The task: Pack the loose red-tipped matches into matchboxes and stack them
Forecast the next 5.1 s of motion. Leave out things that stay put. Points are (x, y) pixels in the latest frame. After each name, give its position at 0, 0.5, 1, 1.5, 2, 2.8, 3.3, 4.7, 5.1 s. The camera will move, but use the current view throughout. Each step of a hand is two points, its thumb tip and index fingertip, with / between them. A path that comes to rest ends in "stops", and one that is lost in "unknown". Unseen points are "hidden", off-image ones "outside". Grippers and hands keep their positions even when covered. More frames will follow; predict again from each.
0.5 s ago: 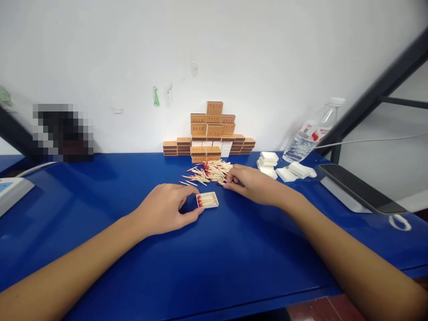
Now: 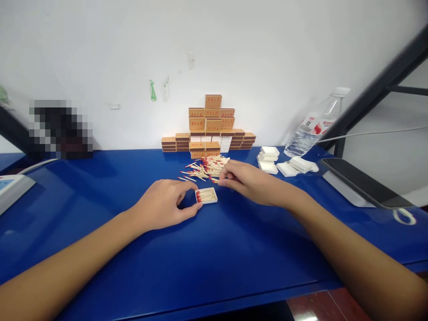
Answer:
white matchbox tray: (207, 195) (207, 197) (208, 197) (208, 197) (208, 198) (207, 198) (208, 196) (196, 172) (198, 173)
orange-brown matchbox sleeve: (250, 135) (250, 135) (250, 135) (250, 135) (250, 135) (250, 135) (250, 135) (248, 126) (215, 162)
red-tipped match: (215, 180) (207, 193) (207, 194) hidden hidden hidden hidden hidden hidden
left hand: (199, 204)/(198, 195) (200, 205)/(198, 197) (200, 206)/(198, 197) (200, 206)/(198, 197) (201, 206)/(198, 197) (201, 206)/(198, 198) (201, 205)/(200, 195) (191, 183)/(188, 173) (191, 184)/(191, 173)
right hand: (219, 182)/(225, 186) (209, 193)/(213, 195) (211, 190)/(215, 195) (211, 191)/(212, 195) (214, 195)/(214, 198) (212, 195)/(206, 199) (224, 175)/(225, 179) (249, 125)/(251, 137) (219, 155)/(227, 170)

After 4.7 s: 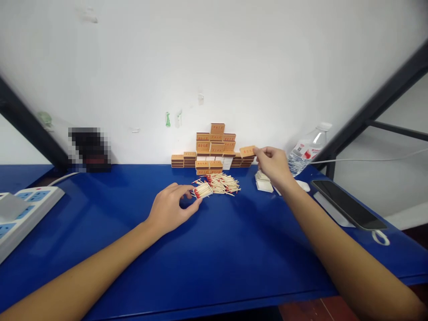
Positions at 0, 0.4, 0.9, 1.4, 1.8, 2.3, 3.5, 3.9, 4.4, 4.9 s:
orange-brown matchbox sleeve: (248, 152) (221, 184) (220, 187) (219, 188) (207, 189) (203, 187) (179, 154) stops
white matchbox tray: (266, 175) (266, 175) (266, 175) (266, 175) (266, 175) (266, 175) (266, 175) (265, 172) (243, 195) (230, 214)
left hand: (199, 199)/(197, 190) (199, 200)/(199, 190) (201, 199)/(200, 186) (202, 197)/(201, 184) (202, 197)/(200, 184) (200, 196)/(199, 180) (188, 176)/(186, 179) (196, 189)/(199, 185) (201, 194)/(204, 190) (227, 235)/(232, 211)
right hand: (249, 150)/(251, 160) (223, 178)/(229, 190) (223, 183)/(231, 193) (222, 186)/(231, 198) (213, 196)/(208, 187) (210, 208)/(207, 180) (265, 160)/(267, 163) (266, 174)/(263, 171) (247, 199)/(247, 201) (269, 167)/(266, 166)

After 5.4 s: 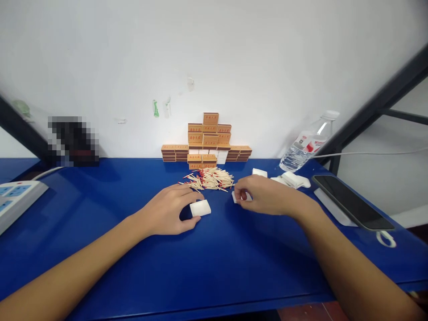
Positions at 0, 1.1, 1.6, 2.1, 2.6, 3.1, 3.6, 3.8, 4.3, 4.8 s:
red-tipped match: hidden (208, 190) (201, 205) (201, 205) (201, 205) (201, 205) hidden hidden hidden hidden
few red-tipped matches: hidden hidden hidden hidden hidden (215, 190) (206, 205) (206, 206) stops
left hand: (198, 217)/(205, 203) (202, 219)/(193, 211) (203, 218)/(194, 209) stops
right hand: (243, 197)/(242, 200) (212, 186)/(214, 188) (214, 193)/(212, 193) (211, 190)/(212, 189) (215, 189)/(218, 190) (216, 188)/(218, 190) (209, 204)/(210, 203) (215, 208)/(217, 207) (218, 209)/(218, 212) (208, 207)/(210, 209)

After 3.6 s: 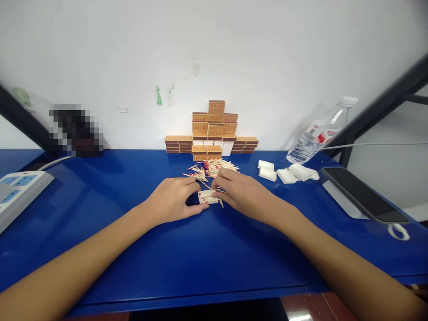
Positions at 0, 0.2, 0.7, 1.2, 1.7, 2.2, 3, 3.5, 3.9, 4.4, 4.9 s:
red-tipped match: hidden hidden hidden hidden hidden hidden hidden hidden (221, 199) (221, 196) (208, 207)
left hand: (206, 204)/(198, 196) (205, 205)/(197, 196) (206, 205)/(196, 198) (207, 206)/(199, 197) (208, 205)/(201, 196) (209, 208)/(201, 198) (209, 208)/(201, 200) (208, 210)/(203, 203) (202, 203)/(199, 197) (201, 209)/(196, 201) (206, 212)/(200, 204)
right hand: (214, 195)/(215, 193) (220, 198)/(222, 198) (223, 199)/(223, 202) (213, 198)/(215, 199) (212, 197)/(215, 199) (213, 200)/(215, 202) (211, 202)/(213, 203) (212, 200)/(213, 205) (222, 185)/(225, 189) (227, 195)/(231, 198) (212, 202)/(213, 204)

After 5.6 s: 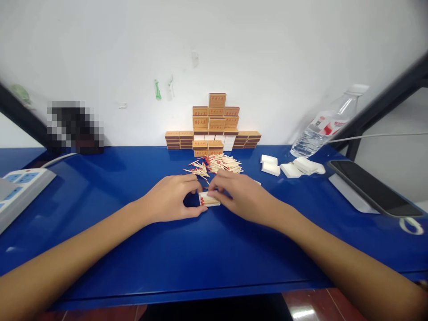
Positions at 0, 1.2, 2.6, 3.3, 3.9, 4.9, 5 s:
white matchbox tray: (209, 199) (202, 204) stops
red-tipped match: hidden hidden hidden (230, 177) (237, 177) (199, 200) (198, 201)
left hand: (204, 208)/(198, 199) (195, 210)/(192, 201) stops
right hand: (213, 189)/(215, 193) (206, 193)/(209, 197) (205, 194)/(207, 198) (230, 176)/(234, 180) (243, 176)/(241, 177) (205, 195)/(206, 200) (204, 197)/(204, 202)

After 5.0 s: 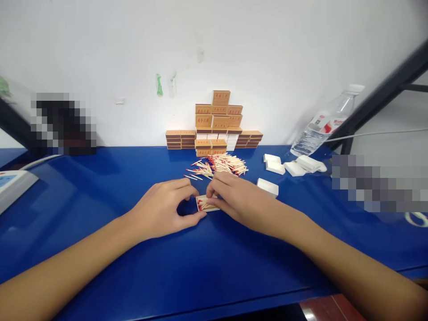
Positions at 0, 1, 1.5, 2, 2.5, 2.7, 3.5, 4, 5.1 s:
white matchbox tray: (207, 203) (210, 207) (202, 194) (205, 197) (204, 198) (205, 198) (206, 200) (207, 205) (209, 209)
few red-tipped matches: hidden (203, 172) (207, 181) (205, 196) (203, 197) (203, 199) hidden hidden hidden
left hand: (203, 211)/(198, 202) (204, 217)/(198, 205) (199, 203)/(192, 195) (200, 206)/(196, 195) (202, 208)/(195, 194) (202, 207)/(194, 196) (202, 208)/(195, 199) (205, 213)/(198, 205) (205, 219)/(196, 209)
right hand: (214, 197)/(214, 202) (204, 173)/(208, 174) (210, 180)/(214, 185) (213, 194)/(214, 197) (209, 198)/(208, 201) (213, 196)/(213, 195) (214, 195)/(217, 200) (207, 204)/(208, 206) (206, 202)/(208, 205)

